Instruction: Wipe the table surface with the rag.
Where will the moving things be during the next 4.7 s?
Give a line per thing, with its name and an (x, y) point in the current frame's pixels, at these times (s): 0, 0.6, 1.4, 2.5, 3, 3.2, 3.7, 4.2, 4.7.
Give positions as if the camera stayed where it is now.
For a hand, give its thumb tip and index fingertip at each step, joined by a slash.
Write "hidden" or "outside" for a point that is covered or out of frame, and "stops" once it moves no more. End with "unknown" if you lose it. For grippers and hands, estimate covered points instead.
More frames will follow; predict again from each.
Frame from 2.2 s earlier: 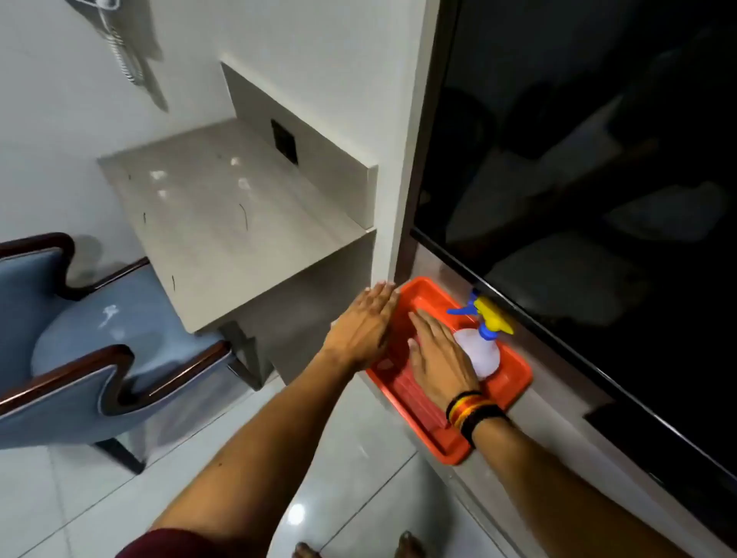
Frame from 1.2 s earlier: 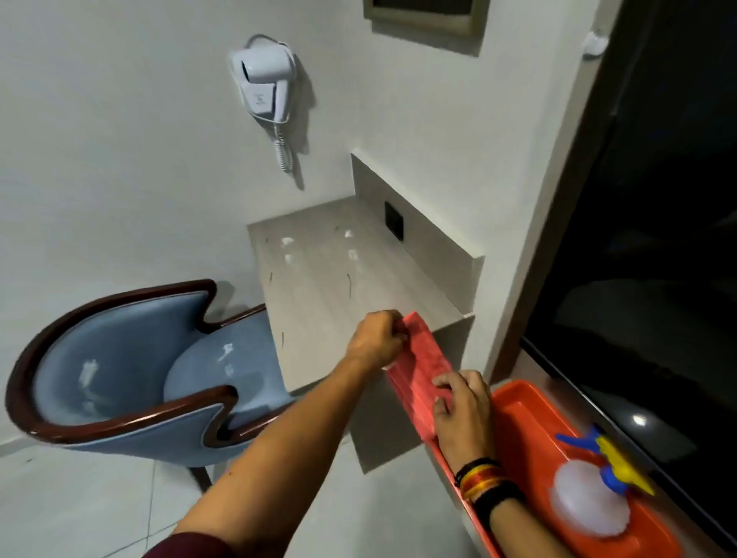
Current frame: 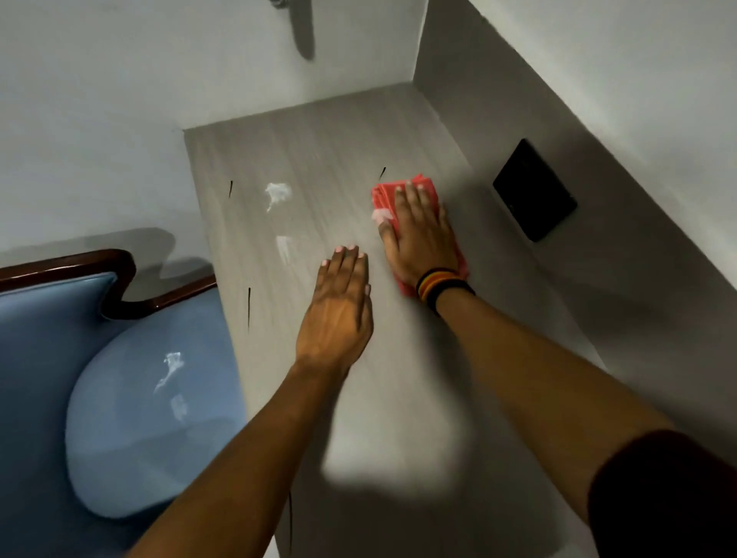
red cleaning rag: (417, 234) (440, 255) (481, 410) (405, 201) (365, 218) (374, 205) (261, 193) (240, 196) (233, 222)
left hand: (362, 288)/(358, 252) (363, 289)/(358, 252) (363, 295)/(357, 253) (363, 295)/(360, 254) (356, 296)/(353, 255) (389, 223)/(376, 182) (277, 180)/(251, 162) (262, 185)/(239, 161) (262, 210)/(234, 182)
right hand: (385, 224)/(403, 195) (411, 246)/(436, 216) (442, 418)/(464, 365) (382, 205)/(385, 175) (367, 188)/(363, 175) (428, 203)/(426, 186) (423, 197)/(424, 182) (393, 191)/(421, 175) (387, 190)/(421, 172)

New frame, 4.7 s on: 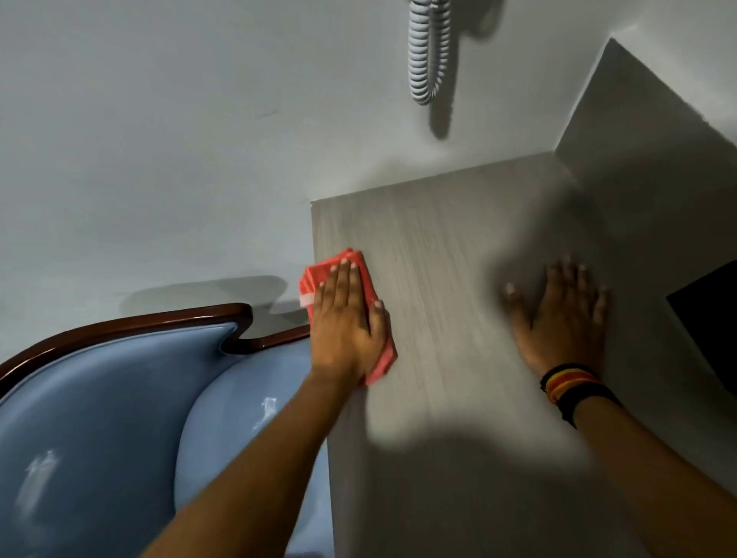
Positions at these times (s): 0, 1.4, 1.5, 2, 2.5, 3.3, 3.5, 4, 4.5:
red cleaning rag: (347, 314) (357, 357) (370, 477) (366, 389) outside (367, 529) outside outside outside
left hand: (375, 298)/(351, 264) (391, 347)/(349, 312) (415, 474)/(367, 419) (400, 378)/(359, 337) outside (405, 532)/(366, 456) outside/(366, 495) outside/(367, 529) outside
right hand: (516, 289)/(560, 267) (518, 291)/(558, 268) (515, 291)/(553, 270) (508, 314)/(535, 290) outside/(535, 501) (498, 553)/(533, 496) (501, 556)/(533, 497) (498, 554)/(533, 494) outside

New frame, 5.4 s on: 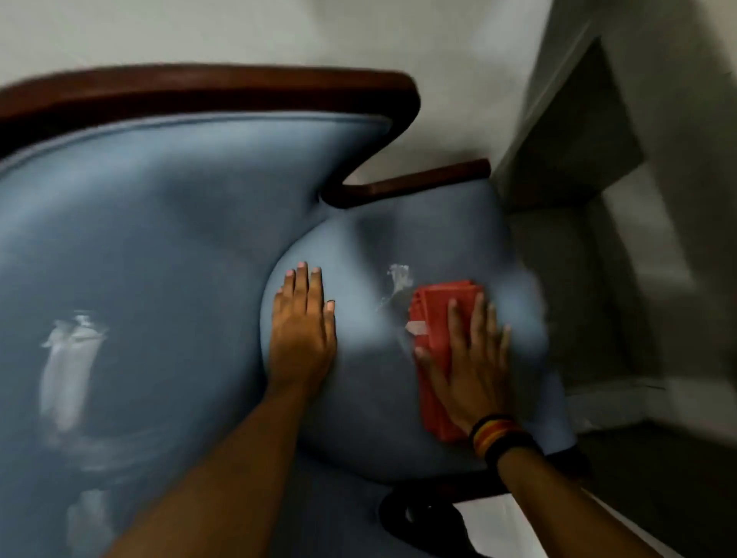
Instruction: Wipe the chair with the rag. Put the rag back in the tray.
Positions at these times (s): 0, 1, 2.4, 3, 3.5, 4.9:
red cleaning rag: (447, 357) (355, 282) (134, 223) (175, 206) (70, 371) hidden
left hand: (327, 303)/(313, 271) (309, 309)/(299, 273) outside outside outside/(7, 191) unknown
right hand: (426, 347)/(457, 302) (347, 278)/(351, 239) (106, 190)/(192, 187) (160, 178)/(232, 175) (41, 329)/(103, 278) unknown

